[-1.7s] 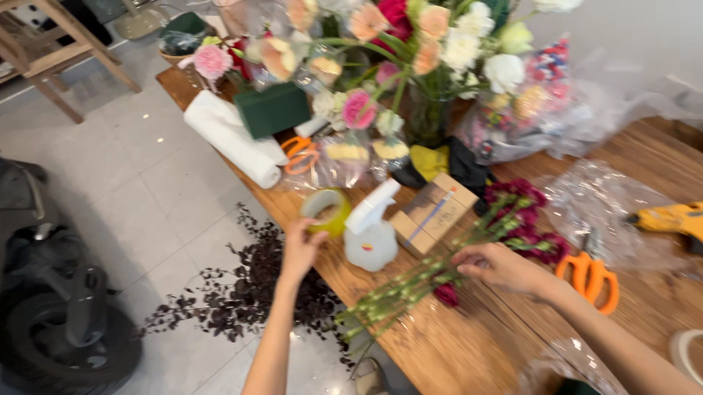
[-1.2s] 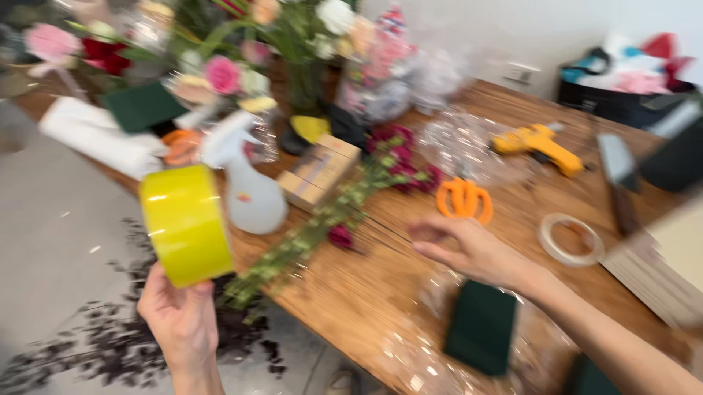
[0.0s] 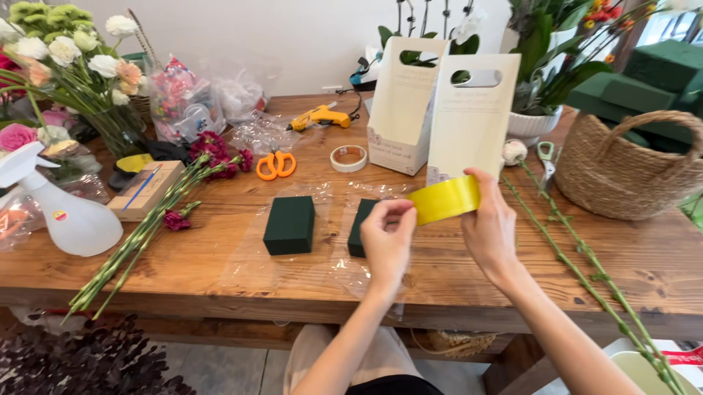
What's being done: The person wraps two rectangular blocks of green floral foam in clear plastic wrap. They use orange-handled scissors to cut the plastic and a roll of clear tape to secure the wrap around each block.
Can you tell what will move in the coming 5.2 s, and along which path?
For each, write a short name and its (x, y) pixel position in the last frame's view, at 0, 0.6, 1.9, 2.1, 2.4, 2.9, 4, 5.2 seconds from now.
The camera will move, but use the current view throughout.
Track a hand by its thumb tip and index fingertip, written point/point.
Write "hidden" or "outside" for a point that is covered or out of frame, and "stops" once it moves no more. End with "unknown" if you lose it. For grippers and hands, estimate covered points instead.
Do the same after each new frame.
wide yellow tape roll: (444, 200) (319, 217) hidden hidden hidden (44, 256) stops
left hand: (415, 210)/(411, 202) (304, 237)/(304, 221) unknown
right hand: (475, 207)/(467, 171) (345, 214)/(325, 172) (303, 176)/(300, 176) (400, 147)/(402, 142) (480, 173)/(497, 169) (476, 184)/(495, 173) outside (39, 267)/(39, 265)

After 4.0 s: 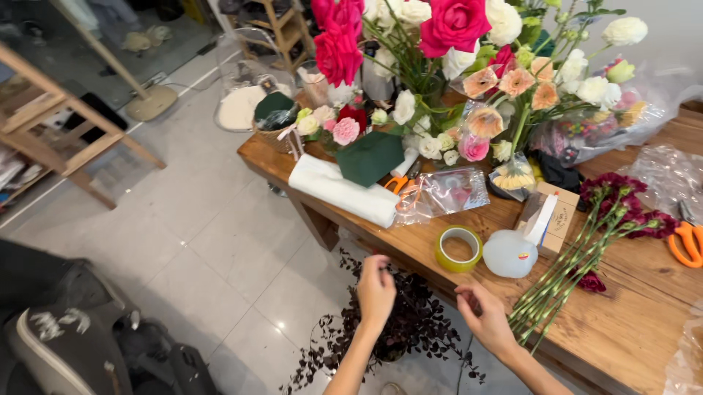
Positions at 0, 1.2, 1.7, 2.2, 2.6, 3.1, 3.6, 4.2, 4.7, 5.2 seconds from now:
small clear tape roll: hidden hidden hidden hidden (530, 277) outside outside outside stops
small clear plastic bag: (442, 194) (428, 182) (426, 182) (422, 195) (422, 195) (422, 195) (422, 195) (422, 195) hidden hidden
left hand: (387, 271)/(390, 259) (437, 191)/(456, 180) (475, 181)/(463, 185) (468, 197)/(464, 189) (521, 284)/(519, 283) (694, 355)/(694, 353) (684, 377)/(693, 362) outside outside outside
right hand: (459, 299)/(456, 295) (520, 303)/(517, 299) (549, 298)/(546, 296) (620, 323)/(616, 317) (698, 317)/(690, 308) outside outside outside outside outside

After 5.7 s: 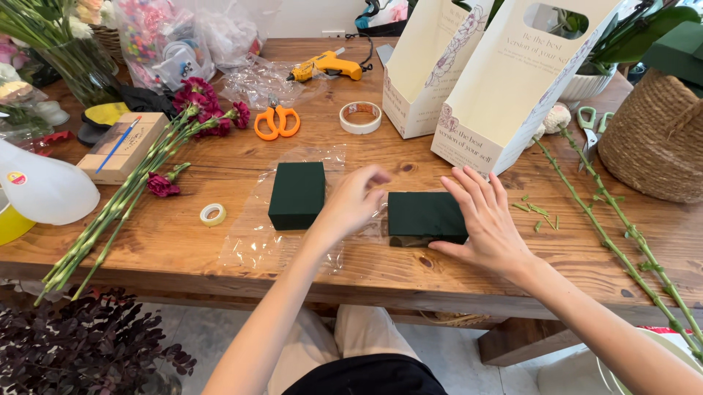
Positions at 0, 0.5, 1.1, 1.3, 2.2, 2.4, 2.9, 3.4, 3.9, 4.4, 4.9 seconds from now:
left hand: (385, 195)/(391, 186) (404, 186)/(403, 190) (407, 190)/(407, 190) (408, 189)/(409, 188) (406, 178)/(414, 177) (394, 179)/(402, 171) (357, 246)/(356, 245) (398, 269)/(346, 200) (398, 247)/(391, 215) (365, 226)/(343, 191) (389, 259)/(382, 248)
right hand: (431, 247)/(442, 177) (431, 252)/(425, 155) (433, 250)/(423, 165) (434, 248)/(421, 172) (436, 256)/(420, 172) (438, 254)/(419, 179) (442, 253)/(423, 196) (437, 253)/(420, 195) (436, 257)/(420, 194) (433, 238)/(423, 186) (425, 240)/(426, 187)

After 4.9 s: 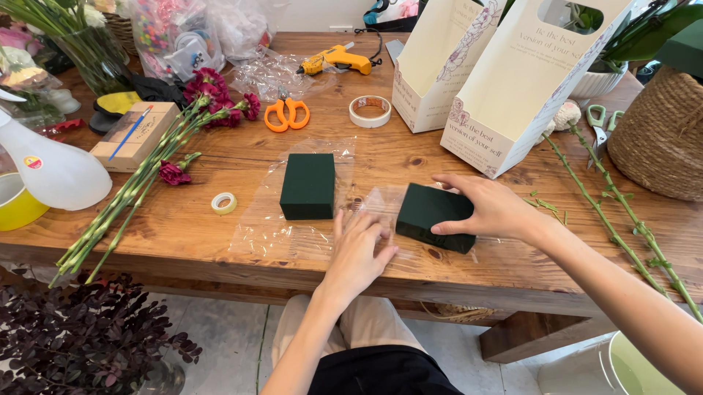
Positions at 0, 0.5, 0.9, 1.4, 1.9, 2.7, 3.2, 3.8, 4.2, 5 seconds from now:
green floral foam block: (437, 217) (448, 223) (447, 219) (447, 211) (448, 212) (460, 215) (451, 215) (444, 215) stops
clear plastic wrap sheet: (428, 223) (429, 228) (432, 225) (438, 219) (452, 219) (436, 225) (436, 225) (438, 225) (441, 225) (439, 220)
left hand: (395, 251)/(388, 239) (396, 263)/(389, 242) (395, 260)/(391, 239) (393, 234)/(394, 215) (404, 194)/(416, 187) (418, 234)/(433, 199) (393, 235)/(406, 214) (398, 263)/(395, 251) (400, 244)/(394, 244) (411, 237)/(397, 238)
right hand: (432, 232)/(433, 180) (442, 246)/(450, 179) (431, 246)/(445, 179) (452, 219)/(466, 171) (495, 269)/(503, 187) (457, 198)/(484, 167) (469, 236)/(433, 170) (463, 204)/(458, 151) (507, 266)/(485, 235) (476, 255)/(484, 220)

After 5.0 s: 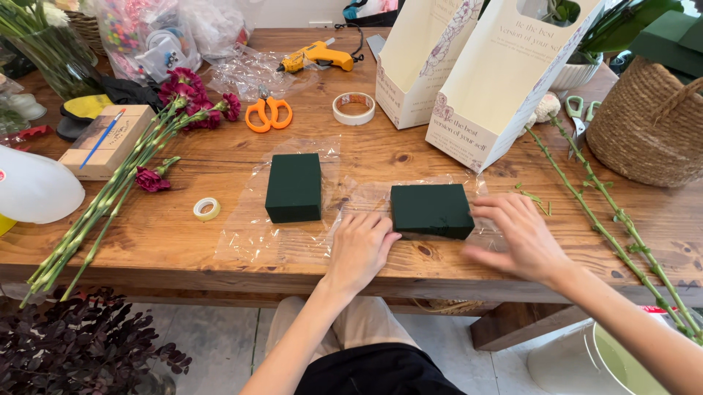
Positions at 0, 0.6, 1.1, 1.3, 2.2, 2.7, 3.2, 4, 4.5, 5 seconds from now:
green floral foam block: (432, 210) (426, 210) (424, 209) (424, 210) (422, 212) (409, 203) (398, 193) (407, 195) stops
clear plastic wrap sheet: (426, 217) (428, 213) (427, 214) (427, 214) (413, 222) (396, 210) (383, 196) (392, 203) stops
orange-handled scissors: (267, 111) (267, 111) (267, 111) (267, 111) (267, 111) (267, 111) (265, 106) (284, 75) (416, 185) (483, 261)
left hand: (399, 235)/(385, 237) (389, 188)/(391, 175) (386, 192)/(391, 191) (383, 190)/(391, 190) (336, 215)/(330, 219) (238, 161)/(237, 159) (274, 128)/(274, 112) (284, 105)/(280, 98) (421, 246)/(433, 242) (412, 284)/(414, 282)
right hand: (463, 251)/(470, 216) (429, 245)/(425, 151) (428, 247)/(410, 152) (433, 246)/(407, 163) (430, 240)/(401, 170) (432, 225)/(386, 164) (426, 217)/(380, 162) (485, 117)/(458, 126) (450, 213)/(416, 212) (458, 290)/(442, 277)

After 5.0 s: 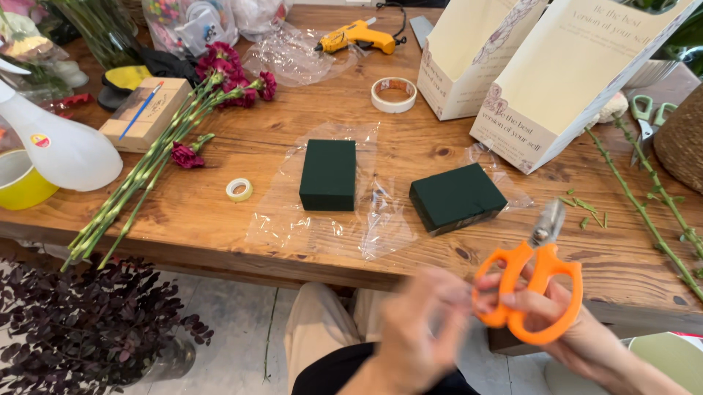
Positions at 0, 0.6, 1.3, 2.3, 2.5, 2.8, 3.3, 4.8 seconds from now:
clear plastic wrap sheet: (445, 206) (448, 205) (450, 209) (451, 205) (452, 202) (456, 200) (461, 197) (458, 216)
orange-handled scissors: (533, 274) (486, 308) (460, 298) (444, 265) (442, 257) (433, 244) (424, 228) (323, 108)
left hand: (459, 296)/(463, 295) (398, 249)/(397, 250) (393, 240)/(399, 243) (390, 236)/(401, 239) (390, 236)/(401, 238) (392, 235)/(400, 235) (389, 231)/(395, 231) (232, 142)/(216, 129)
right hand: (502, 303)/(482, 286) (488, 277)/(458, 343) (448, 270)/(451, 323) (430, 237)/(434, 292) (429, 225)/(431, 280) (420, 211)/(423, 266) (415, 194)/(418, 249) (320, 121)/(333, 103)

